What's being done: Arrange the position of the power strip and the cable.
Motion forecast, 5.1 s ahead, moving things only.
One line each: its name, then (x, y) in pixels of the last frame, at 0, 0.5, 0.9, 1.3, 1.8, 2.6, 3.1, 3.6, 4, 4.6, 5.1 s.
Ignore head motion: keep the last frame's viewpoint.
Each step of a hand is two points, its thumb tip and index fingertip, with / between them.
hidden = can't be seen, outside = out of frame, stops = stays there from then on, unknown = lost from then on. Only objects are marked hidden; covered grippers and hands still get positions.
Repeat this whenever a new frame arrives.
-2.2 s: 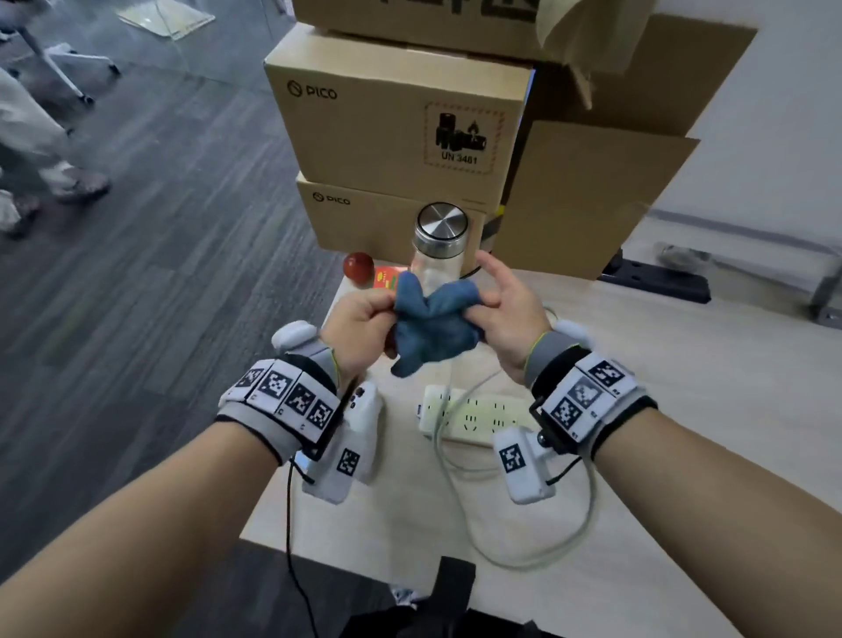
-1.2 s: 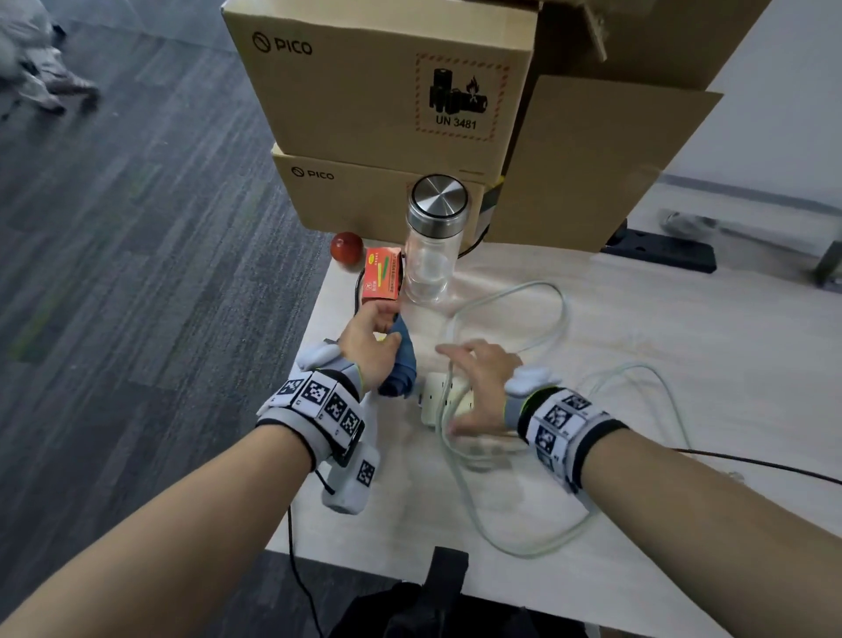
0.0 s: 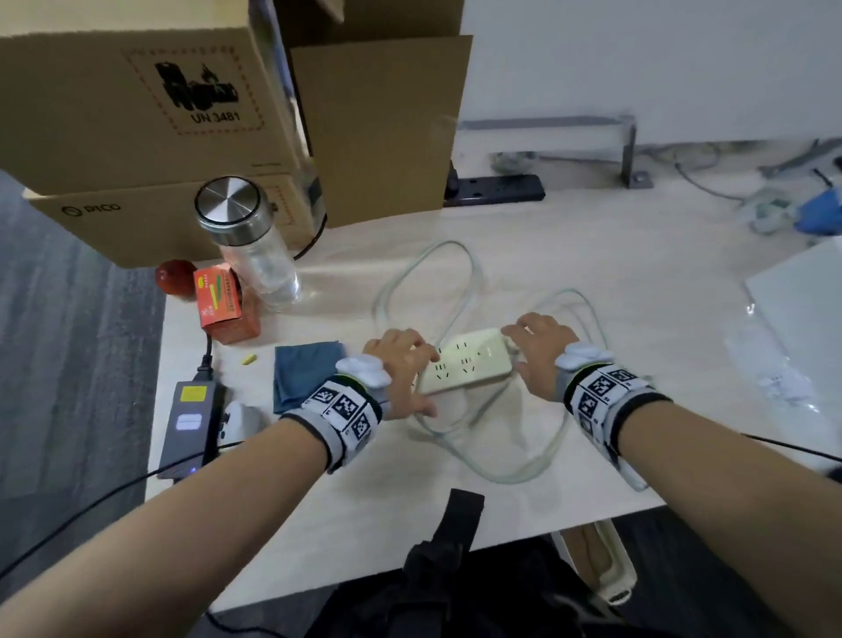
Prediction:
white power strip: (464, 360) (452, 359) (452, 359) (452, 359) (485, 315) (664, 328) (655, 341) (719, 349) (738, 394) (691, 340) (667, 395)
white power cable with plug: (447, 441) (473, 379) (455, 277) (411, 282) (385, 293) (410, 306) (401, 314) (437, 350) (456, 269) (469, 294) (520, 276)
left hand: (437, 404)/(433, 355) (480, 395)/(466, 392) (419, 300)/(420, 303) (388, 304)/(378, 309) (373, 301)/(364, 305) (622, 449)/(588, 420) (585, 456)/(575, 446) (597, 385)/(589, 375) (564, 341)/(570, 325) (575, 400)/(555, 390) (623, 354)/(595, 347)
right hand: (518, 361)/(501, 324) (564, 339)/(550, 301) (565, 313)/(574, 276) (510, 314)/(504, 270) (528, 351)/(520, 304) (657, 337)/(692, 316) (676, 374)/(649, 326) (721, 334)/(756, 318) (735, 368)/(778, 360) (710, 292)/(768, 309) (733, 326)/(745, 335)

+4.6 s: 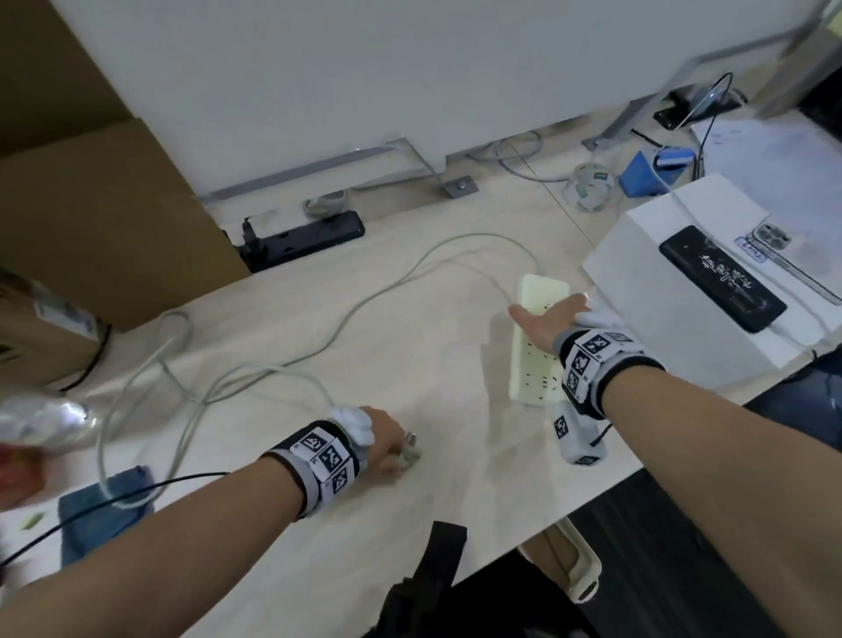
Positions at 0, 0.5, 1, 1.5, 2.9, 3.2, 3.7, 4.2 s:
white power strip: (538, 345) (536, 406) stops
white power cable with plug: (283, 367) (346, 325) (393, 282) (408, 262) (419, 198) (421, 201) (428, 184) (428, 184)
left hand: (402, 461)/(389, 450) (452, 390)/(432, 385) (386, 313)/(375, 300) (358, 282)/(355, 288) (415, 263)/(396, 274) (416, 245)/(404, 245) (458, 229)/(463, 234) (451, 218)/(448, 206)
right hand: (516, 306)/(582, 305) (557, 329)/(577, 332) (565, 309)/(572, 303) (455, 268)/(457, 253) (465, 220)/(473, 225) (482, 183)/(472, 192) (488, 167)/(479, 165) (494, 178)/(481, 178)

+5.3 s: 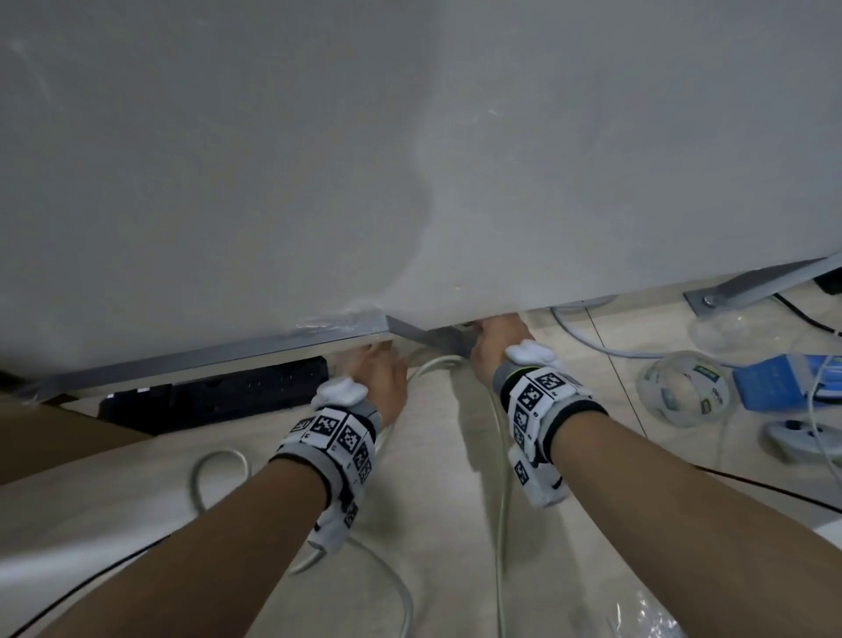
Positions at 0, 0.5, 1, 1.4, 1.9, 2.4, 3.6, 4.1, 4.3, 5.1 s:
white power cable with plug: (424, 367) (429, 374) (430, 381) (448, 363) (452, 350) (450, 349) (445, 362) (439, 359) (431, 373) (322, 517)
white zip tie: hidden hidden (456, 344) (460, 341) (458, 336) (461, 346) (441, 350) (461, 351) (455, 365) (478, 343)
left hand: (400, 353)/(390, 351) (441, 351)/(444, 370) (445, 356)/(455, 368) (446, 363)/(440, 362) (440, 359)/(456, 352) (449, 362)/(449, 371) (429, 375)/(428, 383) (427, 367)/(429, 367) (424, 382)/(432, 372) (246, 561)/(249, 508)
right hand: (478, 337)/(474, 337) (485, 326)/(479, 333) (453, 366)/(449, 385) (464, 365)/(470, 383) (462, 361)/(462, 375) (470, 343)/(460, 360) (460, 427)/(448, 417) (528, 391)/(522, 390) (500, 427)/(494, 418) (364, 587)/(360, 558)

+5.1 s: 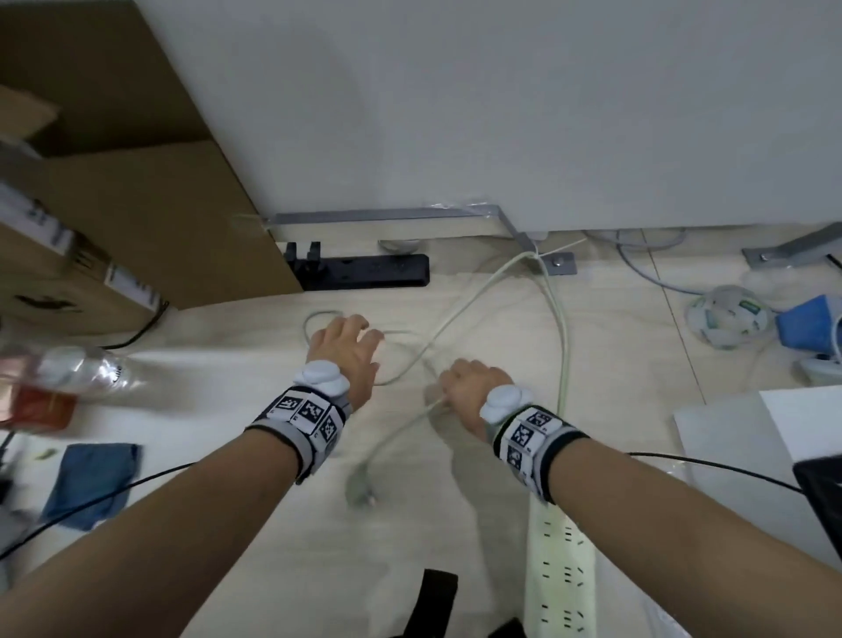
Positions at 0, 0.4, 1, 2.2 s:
white power cable with plug: (432, 342) (417, 332) (423, 310) (395, 361)
left hand: (378, 361)/(380, 332) (309, 321)/(310, 263) (332, 314)/(338, 316) (379, 370)/(383, 334)
right hand: (452, 398)/(448, 385) (448, 322)/(467, 326) (453, 287)/(464, 303) (424, 366)/(409, 347)

